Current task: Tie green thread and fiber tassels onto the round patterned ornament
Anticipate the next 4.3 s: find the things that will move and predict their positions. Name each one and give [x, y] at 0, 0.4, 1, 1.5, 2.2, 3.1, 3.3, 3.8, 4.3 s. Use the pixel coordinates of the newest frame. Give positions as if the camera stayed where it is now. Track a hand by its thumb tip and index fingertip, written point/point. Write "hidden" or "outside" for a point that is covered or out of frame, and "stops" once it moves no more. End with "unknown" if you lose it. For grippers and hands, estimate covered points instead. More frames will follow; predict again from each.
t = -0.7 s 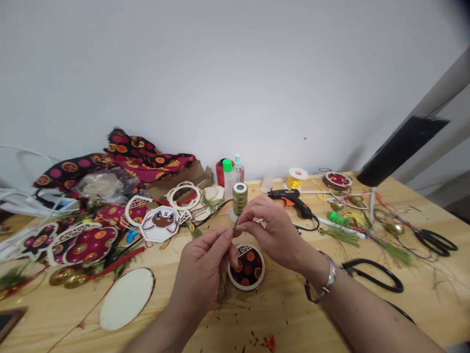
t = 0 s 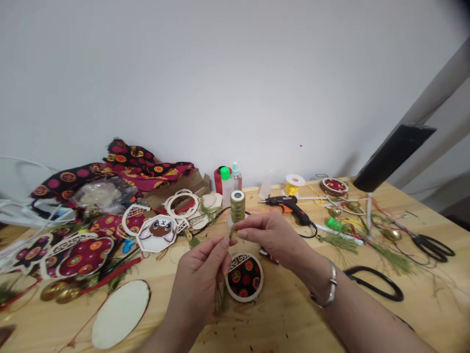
green thread tassel bundle: [225, 257] [226, 263] [234, 237] [226, 207] [228, 114] [231, 332] [238, 329] outside outside
left hand: [228, 239]/[234, 247] [233, 242]/[236, 259] [232, 238]/[235, 247] [223, 231]/[229, 231] [218, 230]/[222, 230] unknown
right hand: [236, 234]/[231, 231] [231, 242]/[231, 236] [241, 220]/[245, 227] [227, 167]/[237, 177] [223, 34]/[243, 50] outside outside outside outside

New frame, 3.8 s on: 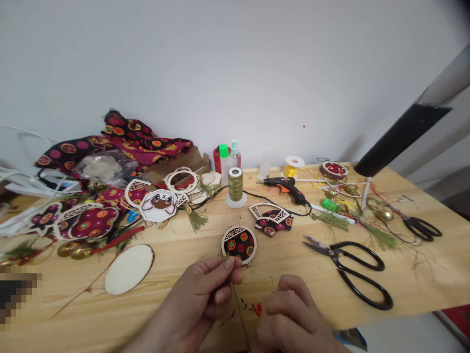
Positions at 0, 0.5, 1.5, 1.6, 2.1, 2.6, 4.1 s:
green thread tassel bundle: [239, 309] [236, 308] [228, 292] [227, 292] [246, 279] [240, 268] [244, 275]
left hand: [239, 261]/[240, 267] [237, 255]/[235, 260] [232, 232]/[233, 239] [234, 232]/[234, 240] [239, 238]/[240, 251] [243, 243]/[239, 259] [246, 252]/[245, 264]
right hand: [258, 328]/[270, 345] [245, 343]/[258, 352] outside outside [263, 255]/[258, 247] [245, 248]/[229, 224] [240, 256]/[231, 252]

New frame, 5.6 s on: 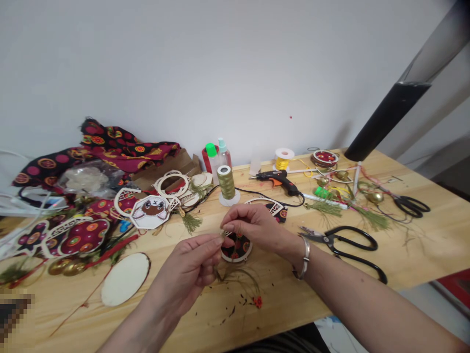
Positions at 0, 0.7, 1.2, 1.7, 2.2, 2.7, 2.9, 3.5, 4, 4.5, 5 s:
green thread tassel bundle: [229, 272] [227, 273] [227, 273] [222, 268] [215, 248] [217, 256] [210, 255] [215, 259] stops
left hand: [225, 237]/[230, 245] [226, 237]/[223, 255] [229, 237]/[235, 245] [219, 234]/[234, 234] [207, 253]/[217, 251] [224, 246]/[228, 254] [221, 242]/[218, 243] [230, 214]/[233, 228] [234, 229]/[235, 229] [223, 222]/[225, 221] [222, 225]/[228, 222]
right hand: [225, 226]/[223, 230] [225, 239]/[218, 232] [224, 230]/[228, 237] [230, 222]/[233, 229] [235, 207]/[241, 215] [235, 208]/[240, 217] [235, 209]/[240, 218] [234, 213]/[240, 221] [234, 215]/[238, 224] [233, 211]/[235, 219] [233, 213]/[233, 218]

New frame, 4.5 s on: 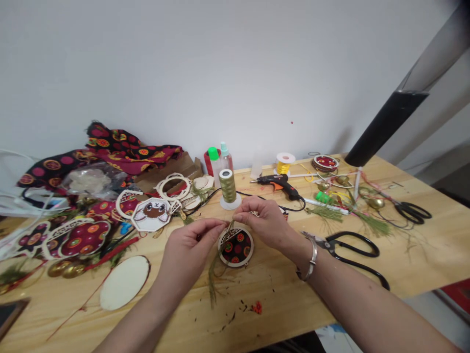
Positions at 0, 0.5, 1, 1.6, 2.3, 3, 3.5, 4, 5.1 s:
green thread tassel bundle: [213, 263] [214, 263] [213, 267] [216, 261] [214, 277] [219, 271] [218, 268] [218, 270] [208, 254]
left hand: [224, 226]/[227, 224] [224, 228]/[230, 226] [225, 229]/[230, 227] [223, 221]/[225, 210] [237, 221]/[238, 232] [237, 226]/[235, 233] [233, 224]/[232, 234] [236, 228]/[238, 239] [206, 217]/[211, 203]
right hand: [234, 215]/[237, 222] [234, 216]/[234, 222] [235, 216]/[237, 222] [238, 213]/[239, 220] [238, 214]/[240, 222] [235, 218]/[239, 225] [238, 207]/[229, 217] [234, 221]/[240, 228] [236, 216]/[239, 223]

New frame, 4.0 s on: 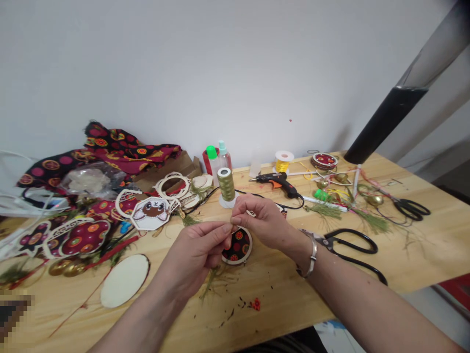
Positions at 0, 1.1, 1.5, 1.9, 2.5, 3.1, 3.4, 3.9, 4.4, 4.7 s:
green thread tassel bundle: [216, 267] [206, 251] [225, 232] [230, 222] [233, 223] [225, 217] [218, 213] [214, 223] [212, 227] [199, 234]
large black scissors: [343, 248] [343, 248] [343, 248] [343, 248] [343, 248] [343, 248] [343, 248] [340, 234] [336, 215] [333, 222]
left hand: [234, 226]/[235, 237] [203, 215]/[208, 201] [224, 213]/[232, 208] [231, 220]/[235, 216] [232, 223]/[233, 217] [221, 221]/[227, 218] [217, 213]/[219, 218] [216, 212]/[217, 216] [216, 212]/[218, 216] [209, 207]/[212, 213]
right hand: [232, 219]/[237, 225] [234, 214]/[237, 221] [233, 216]/[237, 225] [232, 214]/[237, 221] [233, 213]/[237, 221] [234, 206]/[231, 209] [317, 236]/[305, 228] unknown

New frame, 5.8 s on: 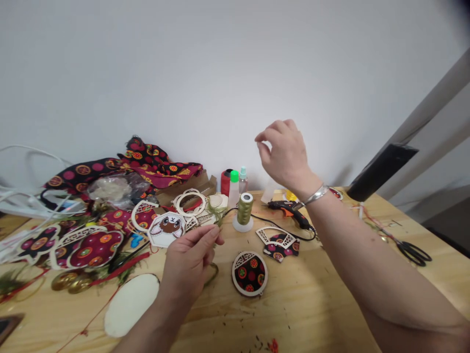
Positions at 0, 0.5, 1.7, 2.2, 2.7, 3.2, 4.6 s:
green thread tassel bundle: [214, 265] [219, 267] [240, 253] [234, 252] [249, 257] [246, 251] [241, 251]
left hand: [217, 230]/[218, 227] [227, 234]/[228, 238] [244, 247]/[243, 258] [239, 242]/[238, 254] [251, 263]/[256, 269] [245, 248]/[245, 258] [240, 246]/[241, 249]
right hand: [263, 142]/[258, 143] [323, 238]/[306, 230] [257, 238]/[252, 241] [253, 256]/[246, 258] [255, 252]/[249, 256] [249, 251]/[248, 252] [247, 257]/[242, 260]

